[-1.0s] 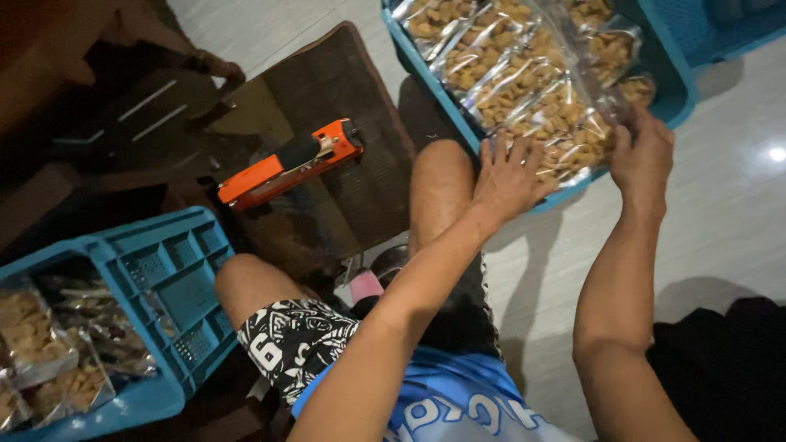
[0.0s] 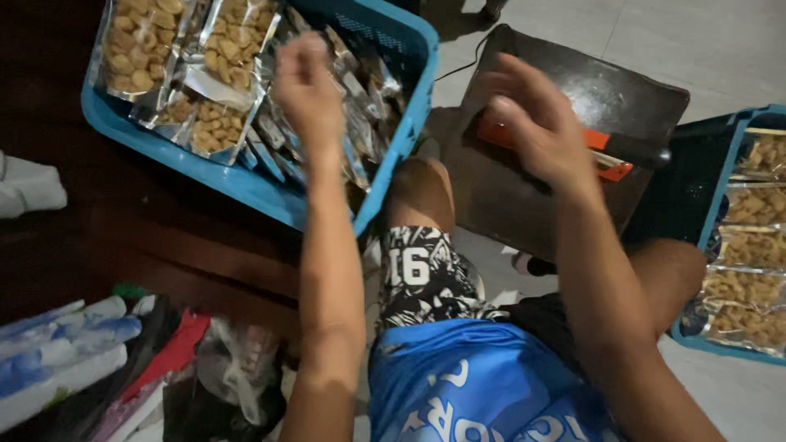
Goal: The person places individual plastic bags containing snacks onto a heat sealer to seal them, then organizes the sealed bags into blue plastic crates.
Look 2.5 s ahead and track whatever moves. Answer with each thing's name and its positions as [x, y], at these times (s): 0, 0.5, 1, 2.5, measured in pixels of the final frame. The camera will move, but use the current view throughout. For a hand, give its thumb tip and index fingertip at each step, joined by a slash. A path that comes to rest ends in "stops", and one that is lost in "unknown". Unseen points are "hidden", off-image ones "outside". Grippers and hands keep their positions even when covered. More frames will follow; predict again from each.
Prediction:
clear foil bag of snacks: [233, 47] [233, 47] [225, 56] [485, 210]
left hand: [314, 50]/[316, 43] [186, 90]/[171, 91] [218, 102]/[171, 89] [409, 166]/[439, 141]
right hand: [496, 103]/[501, 57] [280, 56]/[290, 45] [237, 60]/[246, 67] [529, 206]/[492, 174]

